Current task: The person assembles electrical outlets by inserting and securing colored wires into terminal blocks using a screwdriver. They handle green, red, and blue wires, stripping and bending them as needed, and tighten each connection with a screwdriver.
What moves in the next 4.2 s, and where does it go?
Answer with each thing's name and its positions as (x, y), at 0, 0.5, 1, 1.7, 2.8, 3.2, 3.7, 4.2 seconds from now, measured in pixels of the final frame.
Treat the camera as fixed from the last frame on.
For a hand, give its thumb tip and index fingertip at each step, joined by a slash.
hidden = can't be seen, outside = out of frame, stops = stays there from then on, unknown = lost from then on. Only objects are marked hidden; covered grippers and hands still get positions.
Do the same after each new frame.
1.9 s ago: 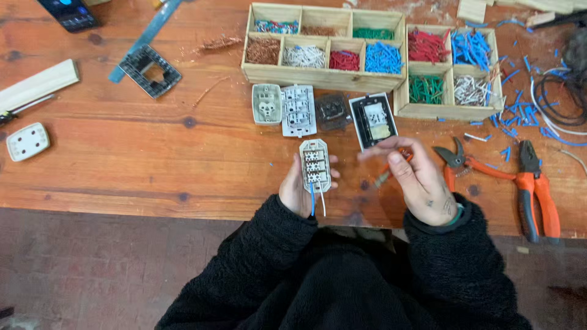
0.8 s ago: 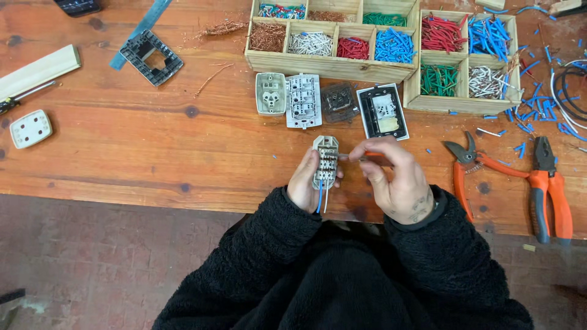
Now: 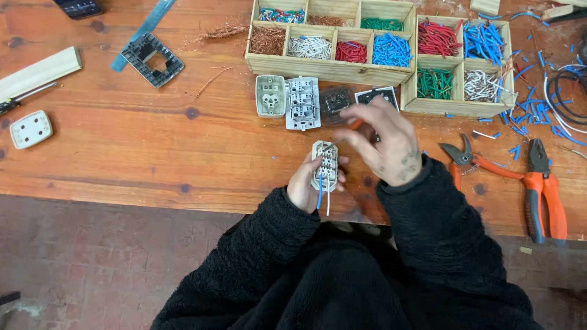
orange-handled screwdriver: (345, 134) (345, 120) (349, 123) stops
right hand: (342, 131)/(340, 109) (356, 109)/(345, 87) (358, 102)/(350, 84) (363, 102)/(352, 80) (365, 105)/(354, 83) (361, 107)/(350, 90) (357, 116)/(352, 89) (350, 127)/(350, 92)

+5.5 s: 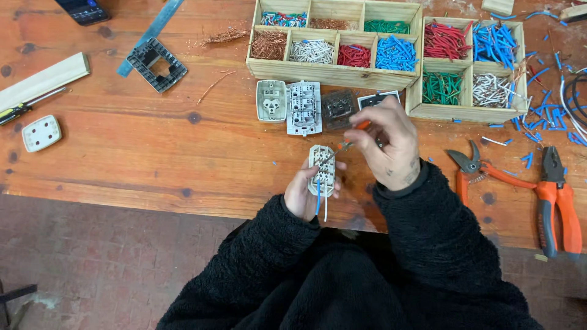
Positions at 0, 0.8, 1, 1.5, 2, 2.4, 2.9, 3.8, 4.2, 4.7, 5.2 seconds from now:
orange-handled screwdriver: (347, 143) (345, 141) (344, 140) (346, 139) (345, 140) (345, 151) (350, 148) (342, 161) (346, 151) (338, 155) (344, 154)
right hand: (348, 131)/(350, 115) (350, 130)/(354, 112) (355, 125)/(352, 110) (341, 137)/(351, 105) (351, 129)/(349, 97) (349, 146)/(341, 117) (346, 146)/(352, 118) (341, 158)/(341, 127) (347, 142)/(347, 119) (344, 150)/(340, 123) (341, 154)/(346, 131)

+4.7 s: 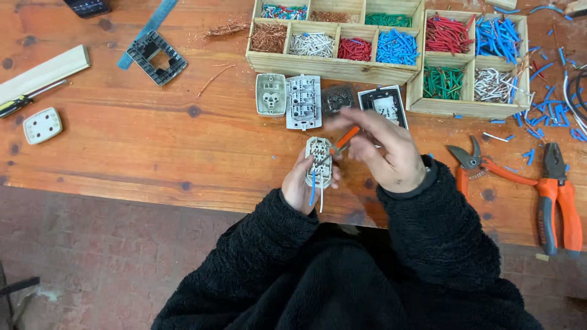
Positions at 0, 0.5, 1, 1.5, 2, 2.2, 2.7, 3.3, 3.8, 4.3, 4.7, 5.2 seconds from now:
orange-handled screwdriver: (337, 148) (343, 148) (340, 149) (347, 135) (347, 134) (347, 132) (348, 133) (356, 136) (357, 134) (352, 134) (353, 141) (350, 138)
right hand: (342, 143)/(339, 116) (340, 147)/(345, 124) (343, 149)/(349, 124) (362, 135)/(363, 105) (355, 130)/(360, 100) (358, 134)/(358, 93) (364, 120)/(359, 101) (359, 124)/(359, 103) (364, 119)/(366, 107) (355, 134)/(354, 101) (357, 134)/(364, 103) (366, 127)/(358, 102)

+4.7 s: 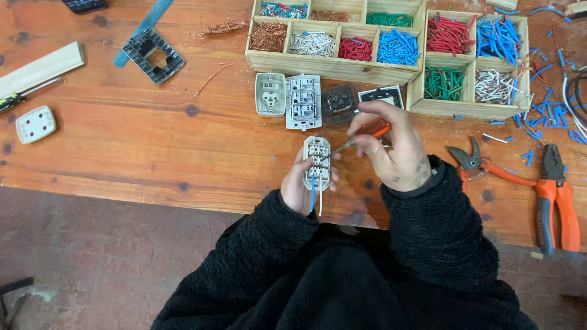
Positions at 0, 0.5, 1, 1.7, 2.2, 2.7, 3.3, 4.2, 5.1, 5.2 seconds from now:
orange-handled screwdriver: (354, 142) (351, 139) (353, 136) (355, 137) (353, 142) (349, 153) (346, 150) (353, 164) (361, 186) (359, 188)
left hand: (312, 160)/(322, 140) (316, 161)/(325, 144) (312, 158)/(318, 139) (313, 159)/(319, 139) (311, 157)/(318, 139) (311, 157)/(319, 140) (308, 155)/(310, 135) (312, 157)/(314, 136) (319, 160)/(325, 140) (320, 162)/(325, 140)
right hand: (358, 135)/(366, 104) (367, 128)/(359, 103) (356, 126)/(360, 102) (352, 135)/(355, 105) (358, 145)/(355, 111) (343, 152)/(346, 125) (351, 147)/(351, 120) (368, 169)/(364, 143) (377, 199)/(374, 185) (373, 195)/(377, 185)

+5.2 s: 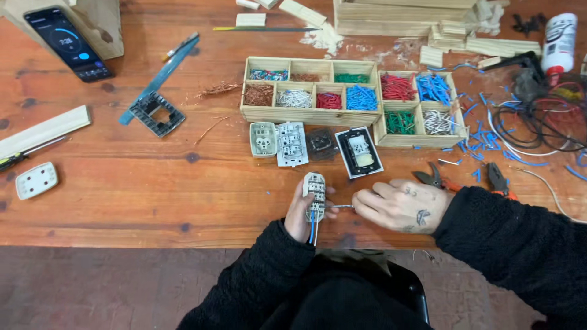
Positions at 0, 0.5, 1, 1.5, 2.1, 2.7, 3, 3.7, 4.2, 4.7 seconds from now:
white triple outlet module with blue and white wires: (314, 196) (310, 193) (311, 193) (313, 195) (307, 192) (309, 193) (287, 189) (219, 141) (229, 134) (229, 134)
orange-handled screwdriver: (349, 207) (335, 208) (348, 209) (335, 207) (324, 202) (355, 202) (355, 209) (357, 209) (357, 209) (370, 215)
left hand: (312, 193)/(313, 175) (308, 194)/(309, 169) (309, 195)/(312, 170) (311, 196)/(314, 172) (306, 193)/(307, 171) (303, 190)/(309, 183) (286, 196)/(283, 178) (223, 140)/(205, 136) (256, 148)/(241, 127) (269, 164)/(260, 120)
right hand: (361, 212)/(363, 204) (352, 224)/(354, 218) (366, 212)/(344, 204) (356, 215)/(340, 202) (344, 211)/(333, 202) (368, 212)/(355, 209) (355, 219)/(345, 213) (358, 220)/(349, 213) (358, 219)/(348, 212) (365, 221)/(364, 206)

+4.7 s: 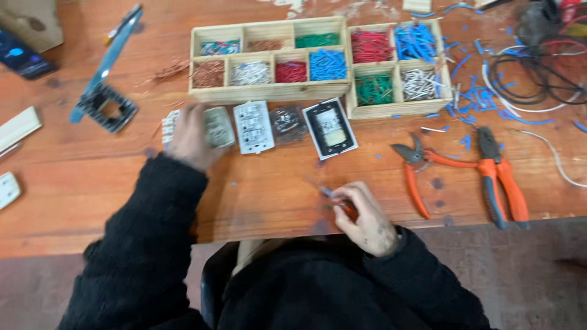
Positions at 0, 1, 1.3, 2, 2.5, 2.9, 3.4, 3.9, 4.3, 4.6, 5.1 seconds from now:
orange-handled screwdriver: (340, 202) (389, 169) stops
beige single outlet box: (217, 127) (284, 192) (288, 192) (290, 196) (288, 196) (288, 196) (287, 197) (277, 203) stops
short green wire: hidden hidden hidden hidden hidden (378, 63) (382, 69) (328, 171) (304, 204) (307, 222) (305, 233)
left hand: (231, 154)/(211, 107) (298, 210)/(277, 172) (298, 211)/(276, 171) (298, 213)/(279, 171) (300, 215)/(278, 170) (300, 215)/(279, 171) (299, 216)/(279, 170) (284, 202)/(268, 179) (300, 207)/(298, 201) (301, 229)/(303, 226) (294, 228)/(291, 241)
right hand: (335, 208)/(333, 192) (376, 98)/(384, 90) (384, 89)/(393, 81) (370, 90)/(372, 79) (371, 87)/(377, 83) (379, 70)/(375, 53) (376, 79)/(376, 70) (327, 177)/(328, 166) (306, 206)/(302, 199) (311, 221)/(303, 220) (307, 238)/(304, 236)

